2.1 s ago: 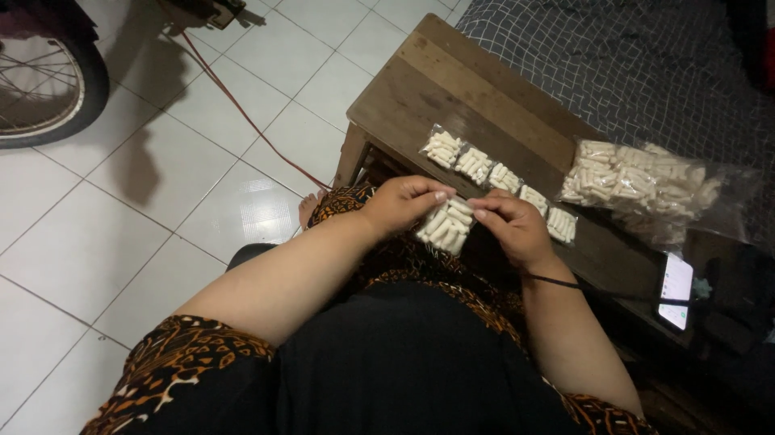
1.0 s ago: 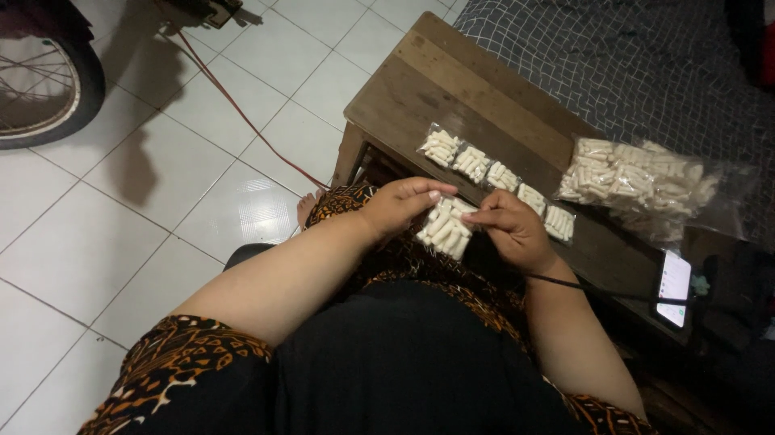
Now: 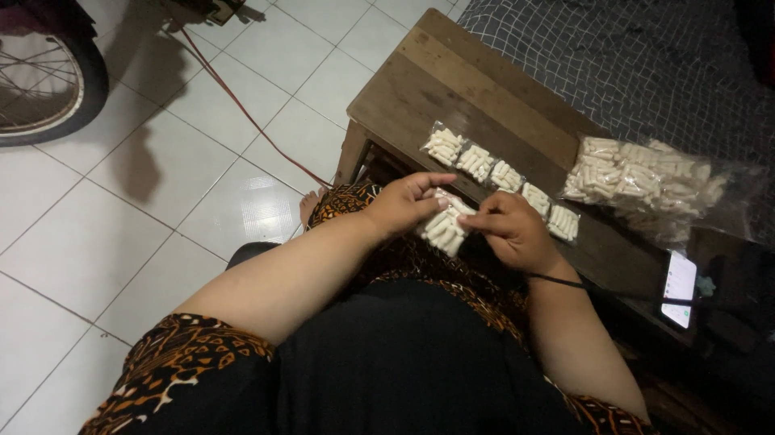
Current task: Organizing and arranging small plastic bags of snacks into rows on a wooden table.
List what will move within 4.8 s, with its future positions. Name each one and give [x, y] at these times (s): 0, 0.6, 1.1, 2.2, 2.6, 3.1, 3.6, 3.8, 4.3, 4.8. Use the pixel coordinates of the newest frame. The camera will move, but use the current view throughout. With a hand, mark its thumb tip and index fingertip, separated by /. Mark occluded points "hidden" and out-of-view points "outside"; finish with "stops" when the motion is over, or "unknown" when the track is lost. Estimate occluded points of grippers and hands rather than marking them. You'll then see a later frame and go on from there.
small clear packet of white snack sticks: [447, 225] [446, 222] [442, 226] [443, 225] [441, 222] [444, 213] [439, 207] [439, 208] [523, 175] [613, 236]
left hand: [444, 206]/[455, 178] [441, 194]/[451, 169] [442, 198]/[449, 164] [450, 220]/[457, 179] [448, 209]/[446, 200] [445, 190]/[438, 188] [442, 183]/[434, 186] [434, 180]/[431, 183] [436, 186]/[431, 181] [437, 217]/[433, 194]
right hand: [481, 222]/[464, 220] [470, 212]/[469, 196] [467, 230]/[463, 214] [464, 213]/[461, 219] [460, 221]/[460, 205] [464, 212]/[464, 203] [453, 216]/[454, 192] [446, 216]/[447, 204] [529, 181]/[542, 164] [631, 239]/[627, 230]

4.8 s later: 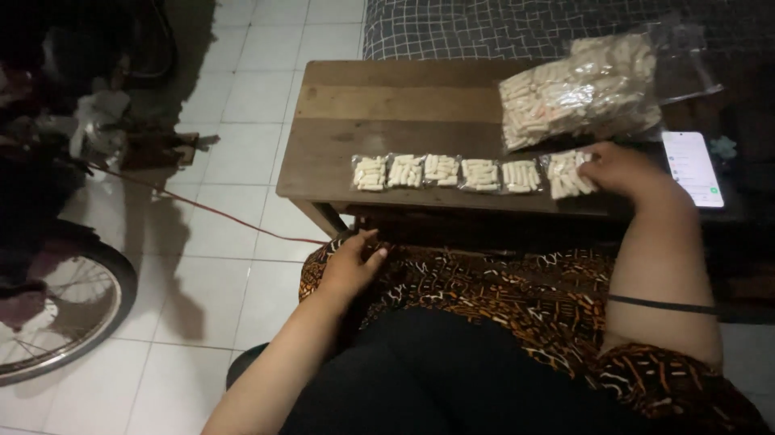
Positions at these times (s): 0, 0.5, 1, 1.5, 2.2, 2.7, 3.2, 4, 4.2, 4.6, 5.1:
small clear packet of white snack sticks: [567, 174] [555, 177] [532, 176] [507, 180] [496, 168] [492, 168] [487, 164] [464, 152] [466, 154] [457, 144] [431, 95]
small clear packet of white snack sticks: [369, 173] [369, 173] [368, 173] [348, 158] [331, 157] [331, 157] [331, 157] [331, 157] [331, 157] [333, 150] [327, 108]
small clear packet of white snack sticks: [406, 170] [406, 170] [404, 171] [381, 158] [363, 152] [363, 152] [363, 152] [363, 152] [363, 152] [367, 143] [356, 103]
small clear packet of white snack sticks: [442, 170] [442, 170] [442, 170] [416, 164] [393, 154] [393, 154] [393, 154] [393, 154] [393, 154] [395, 151] [384, 111]
small clear packet of white snack sticks: [481, 175] [481, 175] [481, 175] [447, 174] [426, 164] [426, 164] [426, 164] [426, 164] [426, 164] [427, 162] [407, 115]
small clear packet of white snack sticks: [521, 176] [521, 176] [506, 179] [482, 183] [466, 173] [463, 168] [463, 168] [456, 164] [458, 165] hidden hidden
left hand: [384, 253]/[375, 232] [384, 249]/[365, 219] [436, 223]/[402, 182] [404, 205]/[381, 166] [428, 216]/[412, 175] [427, 229]/[424, 189] [431, 233]/[430, 193] [430, 241]/[428, 194] [428, 214]/[419, 177] [412, 177]/[369, 142] [390, 125]/[360, 103]
right hand: [581, 171]/[581, 159] [564, 174]/[578, 156] [522, 187]/[525, 165] [501, 201]/[511, 163] [481, 196]/[492, 162] [479, 184]/[501, 162] [482, 174]/[495, 164] [451, 183]/[458, 157] [451, 182]/[460, 159] [430, 186]/[446, 146] [407, 132]/[421, 96]

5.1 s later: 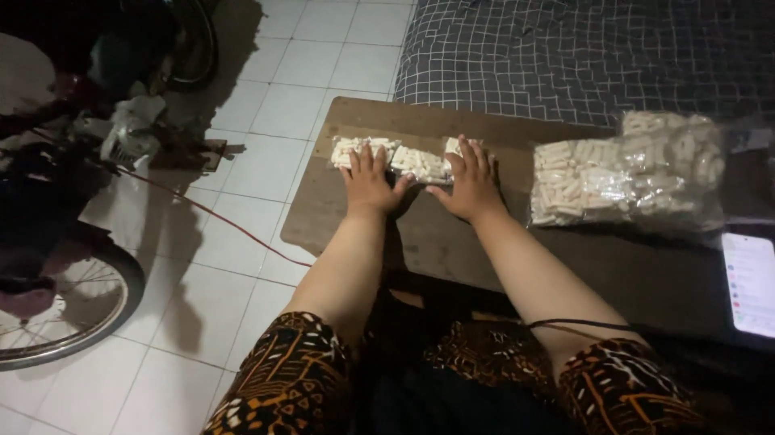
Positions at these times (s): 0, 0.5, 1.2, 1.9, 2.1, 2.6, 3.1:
large clear plastic bag of snack packets: [630, 179] [630, 179] [630, 179] [626, 184] [626, 205] [607, 245] [603, 237]
left hand: [412, 180]/[382, 151] [409, 176]/[375, 145] [402, 191]/[365, 163] [398, 234]/[367, 203] [396, 233]/[367, 205] stops
right hand: [429, 189]/[449, 154] [441, 177]/[451, 153] [624, 210]/[663, 224] [615, 215]/[638, 226] [635, 238]/[650, 225] [644, 244]/[638, 230] [682, 293]/[665, 302]

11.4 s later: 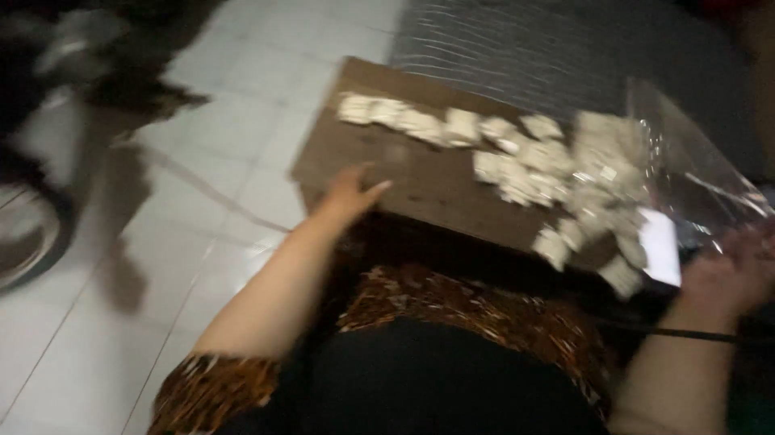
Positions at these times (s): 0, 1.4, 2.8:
large clear plastic bag of snack packets: [696, 175] [692, 194] [692, 194]
small clear packet of white snack sticks: [621, 277] [615, 216] [611, 228]
left hand: [389, 185]/[373, 165] [362, 209]/[343, 174] [367, 214]/[343, 174]
right hand: [744, 227]/[773, 225] [599, 224]/[632, 210] [617, 228]/[602, 251]

